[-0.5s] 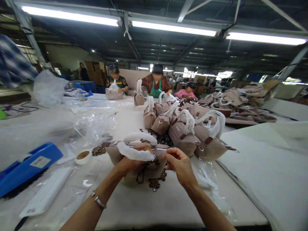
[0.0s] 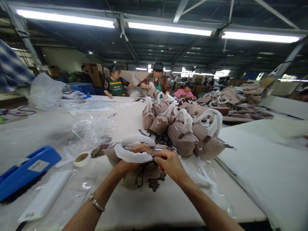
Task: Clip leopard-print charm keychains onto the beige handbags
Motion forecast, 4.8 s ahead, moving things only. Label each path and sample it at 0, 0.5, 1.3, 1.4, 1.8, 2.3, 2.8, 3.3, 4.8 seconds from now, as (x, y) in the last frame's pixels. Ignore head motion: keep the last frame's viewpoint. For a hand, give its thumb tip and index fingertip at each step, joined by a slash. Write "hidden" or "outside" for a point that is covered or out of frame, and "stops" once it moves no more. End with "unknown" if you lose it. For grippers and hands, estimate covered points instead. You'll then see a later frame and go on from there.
beige handbag with white-wrapped handles: (136, 166) (136, 165) (136, 163) (136, 164) (137, 163) (137, 162) (139, 161) stops
leopard-print charm keychain with black cord: (150, 167) (148, 168) (143, 167) (143, 168) (142, 168) (142, 171) (149, 166) (148, 166) (147, 172)
left hand: (148, 156)/(149, 157) (149, 155)/(151, 155) (151, 156)/(153, 157) (151, 157)/(153, 159) (152, 155)/(152, 159) (152, 156)/(151, 153) (149, 166)/(148, 160) (147, 166)/(146, 161) (147, 161)/(147, 158)
right hand: (154, 157)/(152, 158) (156, 161)/(154, 160) (153, 158)/(146, 164) (151, 161)/(145, 163) (150, 164)/(145, 168) (150, 157)/(152, 154) (152, 150)/(151, 150) (151, 151)/(152, 151) (151, 153)/(153, 157)

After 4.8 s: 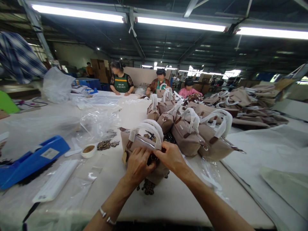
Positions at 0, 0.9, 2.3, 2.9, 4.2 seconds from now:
leopard-print charm keychain with black cord: (151, 168) (152, 176) (157, 172) (158, 173) (153, 178)
right hand: (156, 150)/(158, 154) (160, 149)/(161, 153) (163, 156)/(160, 158) (162, 157)/(158, 159) (161, 159)/(158, 162)

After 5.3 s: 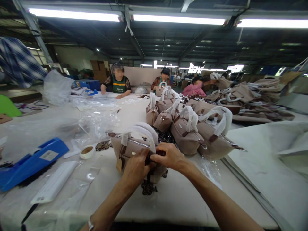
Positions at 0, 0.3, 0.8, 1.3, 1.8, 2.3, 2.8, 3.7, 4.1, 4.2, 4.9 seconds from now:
leopard-print charm keychain with black cord: (150, 175) (151, 175) (154, 174) (156, 171) (154, 172) (160, 167) (154, 170) (153, 184) (156, 187) (154, 181) (152, 171)
left hand: (152, 160)/(150, 157) (150, 159)/(151, 152) (148, 159)/(151, 154) (148, 157)/(151, 156) (150, 157)/(149, 157) (150, 153)/(146, 153) (147, 158)/(147, 157) (155, 163)/(152, 162) (157, 162)/(157, 167) (154, 162)/(156, 168) (151, 157)/(150, 163)
right hand: (152, 156)/(157, 159) (154, 151)/(160, 157) (154, 152)/(156, 157) (155, 158)/(154, 158) (157, 155)/(153, 156) (152, 153)/(153, 154) (180, 137)/(180, 134) (163, 164)/(159, 162) (157, 166)/(158, 170) (158, 164)/(160, 168) (158, 157)/(155, 158)

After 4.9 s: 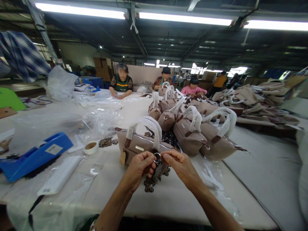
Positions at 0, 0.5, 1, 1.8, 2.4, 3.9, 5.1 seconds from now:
leopard-print charm keychain with black cord: (157, 168) (159, 168) (163, 165) (166, 165) (166, 166) (155, 166) (157, 170)
left hand: (156, 155)/(155, 160) (153, 153)/(153, 148) (161, 141)/(157, 143) (160, 153)/(161, 152) (160, 147)/(158, 148) (156, 147)/(154, 150) (153, 162)/(151, 154)
right hand: (163, 155)/(160, 156) (163, 153)/(163, 160) (164, 147)/(164, 153) (161, 147)/(164, 154) (164, 148)/(162, 154) (158, 149)/(157, 150) (163, 161)/(160, 159)

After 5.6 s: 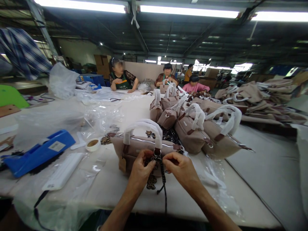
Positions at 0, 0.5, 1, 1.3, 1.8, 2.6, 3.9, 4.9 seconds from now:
left hand: (154, 161)/(152, 156) (154, 161)/(152, 152) (155, 160)/(152, 153) (155, 158)/(153, 156) (156, 161)/(157, 160) (153, 157)/(155, 160) (153, 158)/(154, 159) (153, 162)/(151, 160)
right hand: (165, 160)/(162, 162) (167, 157)/(164, 160) (164, 157)/(161, 159) (163, 155)/(161, 159) (164, 158)/(161, 161) (162, 159)/(156, 159) (159, 160)/(157, 158) (159, 151)/(160, 148)

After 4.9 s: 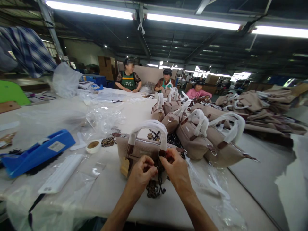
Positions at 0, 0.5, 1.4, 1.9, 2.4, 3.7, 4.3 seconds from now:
leopard-print charm keychain with black cord: (158, 175) (159, 171) (162, 172) (162, 174) (159, 166) (170, 169) (171, 167)
left hand: (157, 168)/(154, 166) (153, 164)/(154, 164) (159, 160)/(158, 156) (159, 159)/(161, 158) (156, 155)/(156, 155) (165, 160)/(171, 156) (172, 170)/(176, 174)
right hand: (163, 157)/(163, 153) (165, 155)/(164, 152) (166, 157)/(163, 158) (164, 155)/(161, 159) (163, 154)/(159, 154) (171, 151)/(170, 156) (181, 147)/(177, 150)

